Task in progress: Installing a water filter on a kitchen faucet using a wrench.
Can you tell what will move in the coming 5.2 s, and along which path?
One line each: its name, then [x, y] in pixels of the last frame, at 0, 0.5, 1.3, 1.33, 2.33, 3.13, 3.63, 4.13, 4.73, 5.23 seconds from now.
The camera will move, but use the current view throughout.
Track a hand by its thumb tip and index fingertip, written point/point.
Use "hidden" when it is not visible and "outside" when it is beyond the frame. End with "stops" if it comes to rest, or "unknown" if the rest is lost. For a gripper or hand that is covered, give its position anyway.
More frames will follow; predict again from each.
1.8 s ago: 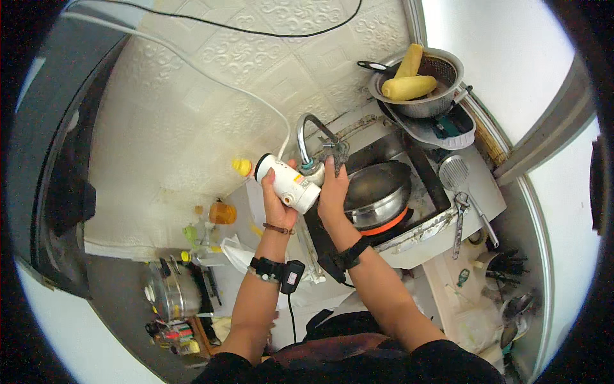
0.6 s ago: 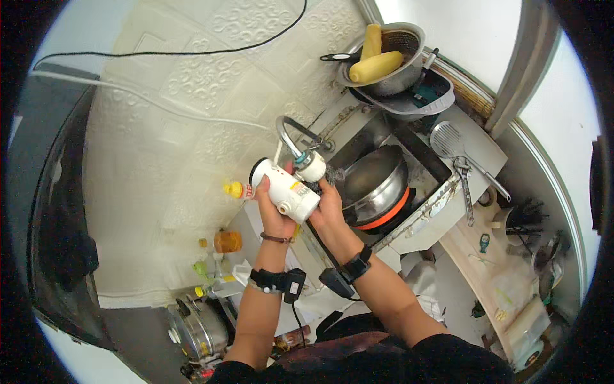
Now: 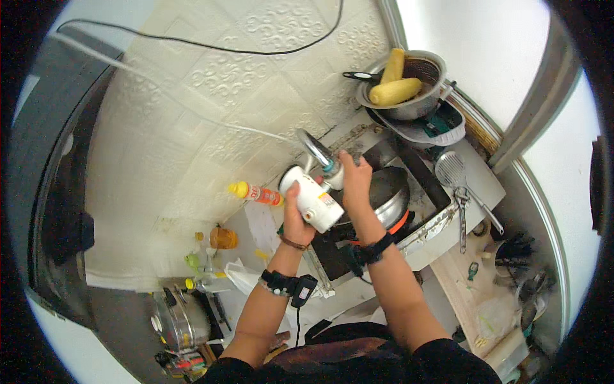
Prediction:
white cylindrical water filter unit with cord: [311, 199] [315, 202] [304, 208] [307, 206] [308, 205] [303, 204] [302, 207] [325, 196] [326, 193] [326, 191]
steel wool scrubber: [353, 158] [344, 165] [328, 178] [327, 174] [329, 164] [345, 189] [334, 195] [353, 156] [348, 148] [366, 145]
chrome gooseneck faucet spout with white adapter: [315, 150] [313, 154] [308, 152] [308, 152] [308, 152] [308, 152] [314, 145] [318, 137] stops
left hand: [293, 185]/[304, 174] [296, 192]/[306, 180] [284, 199]/[299, 184] [284, 199]/[301, 183] [280, 203]/[298, 187] [277, 198]/[295, 183] [276, 195]/[297, 183] [295, 184]/[327, 167] [294, 185]/[321, 172] [295, 181]/[321, 167]
right hand: [341, 155]/[339, 160] [323, 156]/[324, 166] [329, 186]/[322, 176] [327, 189]/[319, 179] [331, 175]/[320, 173] [348, 174]/[336, 166] [341, 187]/[330, 180] [348, 165]/[342, 142] [341, 162]/[335, 138] [346, 155]/[347, 139]

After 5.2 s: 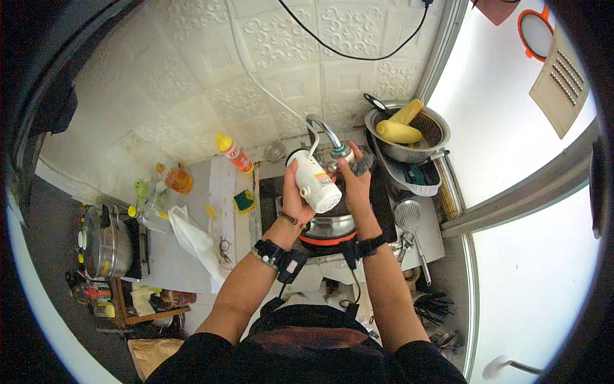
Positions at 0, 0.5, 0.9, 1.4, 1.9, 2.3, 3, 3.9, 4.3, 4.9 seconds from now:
white cylindrical water filter unit with cord: [314, 181] [301, 190] [292, 196] [287, 190] [273, 189] [273, 197] [277, 201] [227, 212] [226, 208] [221, 211]
steel wool scrubber: [361, 161] [338, 176] [346, 170] [331, 140] [317, 191] [390, 202] [379, 219] [338, 194] [359, 203] [341, 197]
chrome gooseneck faucet spout with white adapter: [327, 131] [327, 131] [331, 128] [313, 142] [302, 137] stops
left hand: [293, 160]/[318, 160] [282, 167]/[306, 165] [274, 173]/[296, 172] [267, 172]/[288, 171] [249, 174]/[268, 168] [249, 182]/[275, 175] [255, 185]/[277, 179] [236, 206]/[219, 198] [240, 209]/[220, 199] [249, 211]/[226, 200]
right hand: [342, 161]/[347, 149] [342, 161]/[334, 154] [360, 146]/[342, 140] [319, 138]/[327, 152] [302, 184]/[306, 173] [374, 204]/[392, 197] [383, 225]/[387, 219] [351, 191]/[356, 195] [372, 198]/[374, 200] [347, 192]/[349, 182]

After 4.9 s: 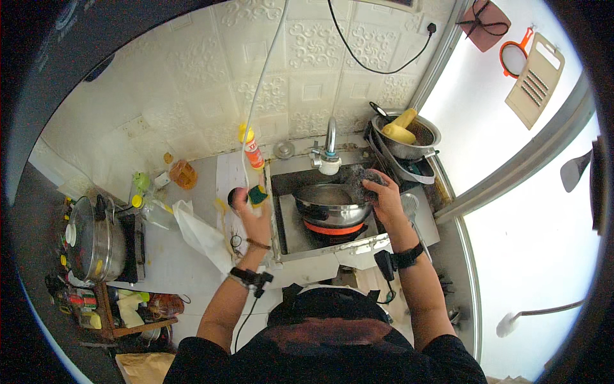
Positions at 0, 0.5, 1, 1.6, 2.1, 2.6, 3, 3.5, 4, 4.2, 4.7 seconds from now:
steel wool scrubber: [361, 184] [344, 164] [333, 167] [344, 169] [332, 164] [349, 157] [324, 155] [336, 170] [332, 162] [331, 160] [328, 154]
chrome gooseneck faucet spout with white adapter: [331, 135] [330, 135] [332, 136] [330, 137] [330, 139] [330, 137] [316, 137] [319, 137] [312, 133] [316, 129] [327, 132]
left hand: [268, 202]/[246, 190] [317, 151]/[331, 153] [317, 154]/[336, 157] [316, 154]/[329, 157] [314, 155]/[330, 158] [312, 154]/[328, 158] [293, 161]/[305, 157] [301, 162]/[309, 161] [291, 159]/[300, 159] [296, 156]/[304, 155] [306, 157]/[318, 159]
right hand: [367, 180]/[367, 172] [342, 169]/[344, 158] [337, 176]/[334, 165] [344, 171]/[342, 161] [338, 173]/[333, 162] [344, 159]/[342, 154] [318, 159]/[310, 154] [335, 163]/[327, 161] [329, 165]/[318, 165] [316, 155]/[304, 160] [331, 139]/[329, 144]

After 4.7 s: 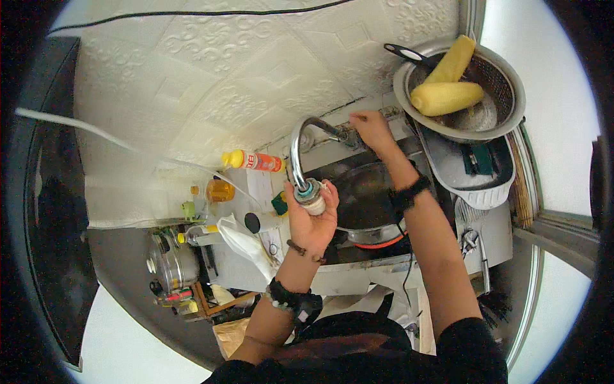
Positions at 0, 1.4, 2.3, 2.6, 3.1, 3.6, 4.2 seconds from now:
steel wool scrubber: [353, 137] [370, 176] [339, 199] [320, 194] [299, 176] [307, 183] [344, 186]
left hand: [289, 183]/[311, 177] [315, 191]/[317, 184] [326, 185]/[327, 173] [310, 194]/[320, 180] [301, 174]/[311, 162] [294, 177]/[301, 166] [325, 175]/[341, 167]
right hand: [350, 116]/[353, 120] [378, 145]/[370, 154] [367, 177]/[351, 174] [358, 170]/[340, 164] [299, 197]/[308, 179] [338, 159]/[324, 157] [341, 161]/[325, 162]

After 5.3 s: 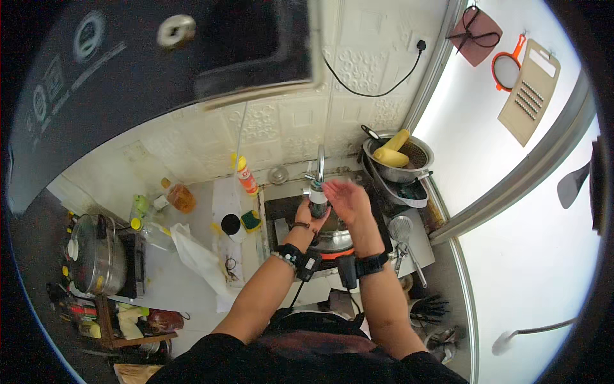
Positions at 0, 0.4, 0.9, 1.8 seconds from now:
steel wool scrubber: [318, 208] [323, 208] [315, 209] [297, 210]
chrome gooseneck faucet spout with white adapter: [320, 162] [322, 154] [316, 165] [304, 158]
left hand: [305, 195]/[314, 195] [310, 193]/[322, 195] [304, 197]/[316, 194] [315, 190]/[301, 182]
right hand: [342, 179]/[330, 180] [310, 154]/[313, 164] [315, 185]/[317, 185] [321, 199]/[309, 194]

